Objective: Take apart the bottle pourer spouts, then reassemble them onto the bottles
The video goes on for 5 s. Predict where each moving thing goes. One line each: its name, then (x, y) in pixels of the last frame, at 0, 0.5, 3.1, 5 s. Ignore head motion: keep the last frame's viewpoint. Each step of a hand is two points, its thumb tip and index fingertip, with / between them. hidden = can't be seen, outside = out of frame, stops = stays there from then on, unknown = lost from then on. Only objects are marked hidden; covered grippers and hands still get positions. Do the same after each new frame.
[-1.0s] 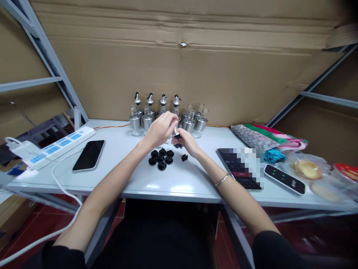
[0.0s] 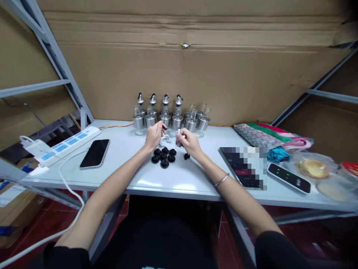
silver pourer spout body: (181, 134) (188, 134) (189, 137) (187, 138)
left hand: (163, 121)/(166, 130) (175, 131)/(173, 136) (178, 238)/(185, 220) unknown
right hand: (177, 133)/(179, 139) (176, 133)/(178, 134) (186, 139)/(184, 139) (183, 139)/(180, 140)

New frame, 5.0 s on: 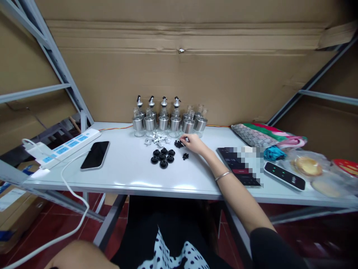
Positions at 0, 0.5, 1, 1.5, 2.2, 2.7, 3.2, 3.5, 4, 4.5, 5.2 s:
silver pourer spout body: (186, 139) (193, 132) (179, 141) (173, 136) (169, 133) (164, 131) (154, 127) (154, 127) (156, 129) (159, 132) (162, 135)
right hand: (181, 140)/(179, 141) (187, 129)/(189, 138) (180, 131)/(181, 139) (178, 135)/(176, 135) (178, 138)/(181, 140) (186, 146)/(186, 149) (188, 153)/(187, 154) (185, 151)/(187, 155) (182, 147)/(187, 151) (179, 152)/(187, 155) (181, 153)/(183, 154)

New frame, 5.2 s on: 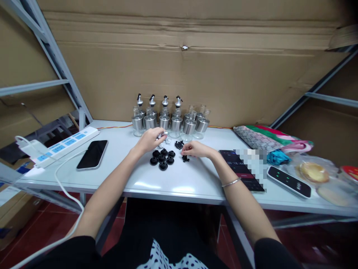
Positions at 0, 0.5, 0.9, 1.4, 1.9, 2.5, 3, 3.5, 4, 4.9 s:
silver pourer spout body: (162, 135) (163, 136) (164, 136) (164, 137) (169, 134) (166, 132) (170, 138) stops
black round pourer stopper: hidden hidden hidden hidden (165, 134) (169, 133) (173, 136) stops
left hand: (166, 136)/(165, 136) (167, 138)/(166, 138) (167, 138)/(166, 139) (168, 139)/(167, 139) (171, 135)/(169, 136) (171, 137)/(166, 132) (174, 144)/(174, 134) (174, 142)/(171, 138) stops
right hand: (181, 154)/(183, 156) (179, 155)/(183, 154) (178, 153)/(182, 153) (178, 155)/(181, 156) (173, 138)/(171, 141) (168, 130)/(168, 135) (175, 133)/(175, 139) (174, 133)/(174, 141) stops

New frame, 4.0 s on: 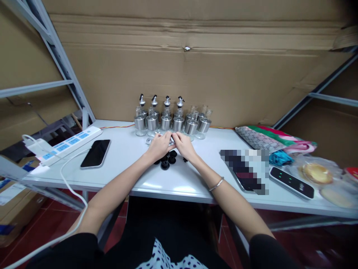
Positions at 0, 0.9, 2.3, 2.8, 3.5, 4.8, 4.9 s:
silver pourer spout body: (171, 140) (172, 139) (175, 143) (174, 142) (178, 146) (175, 141) (175, 141)
black round pourer stopper: (175, 138) (175, 138) (177, 140) (177, 139) (181, 143) hidden hidden
left hand: (176, 143)/(171, 138) (177, 142)/(172, 139) (176, 132)/(179, 151) (180, 146)/(174, 142) (179, 139)/(176, 153) (181, 145)/(178, 144) (182, 144)/(178, 146)
right hand: (173, 133)/(174, 142) (174, 132)/(177, 142) (176, 134)/(183, 145) (174, 131)/(179, 146) (184, 136)/(185, 148) (178, 131)/(181, 145) (179, 131)/(182, 144)

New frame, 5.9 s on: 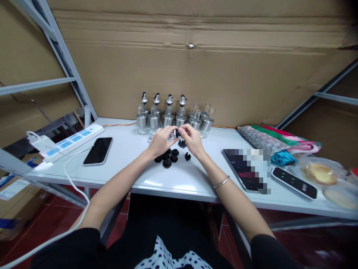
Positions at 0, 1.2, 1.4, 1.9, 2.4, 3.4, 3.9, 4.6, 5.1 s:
left hand: (178, 139)/(178, 130) (176, 129)/(177, 137) (179, 138)/(177, 130) (177, 139)/(175, 131) (177, 132)/(173, 140) (177, 137)/(176, 129) (177, 138)/(174, 129) stops

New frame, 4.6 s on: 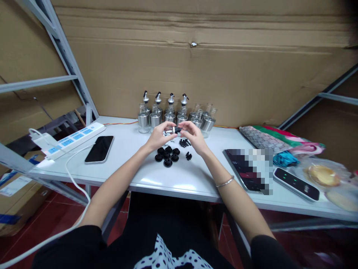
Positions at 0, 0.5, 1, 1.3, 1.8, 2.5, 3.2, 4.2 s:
silver pourer spout body: (171, 131) (171, 132) (172, 130) (172, 130) (162, 125) (161, 134) hidden hidden
black round pourer stopper: (177, 130) (177, 131) (177, 130) (177, 130) (180, 128) (179, 135) (172, 140) (174, 137)
left hand: (177, 135)/(176, 127) (178, 137)/(174, 128) (177, 134)/(175, 129) (176, 134)/(174, 128) (167, 128)/(166, 122) (154, 143)/(164, 131) (161, 144)/(165, 132) (167, 143)/(165, 132)
right hand: (179, 131)/(179, 126) (177, 132)/(178, 128) (177, 133)/(179, 130) (177, 134)/(180, 128) (181, 128)/(182, 126) (179, 133)/(180, 134) (173, 136)/(174, 139) (174, 132)/(176, 136)

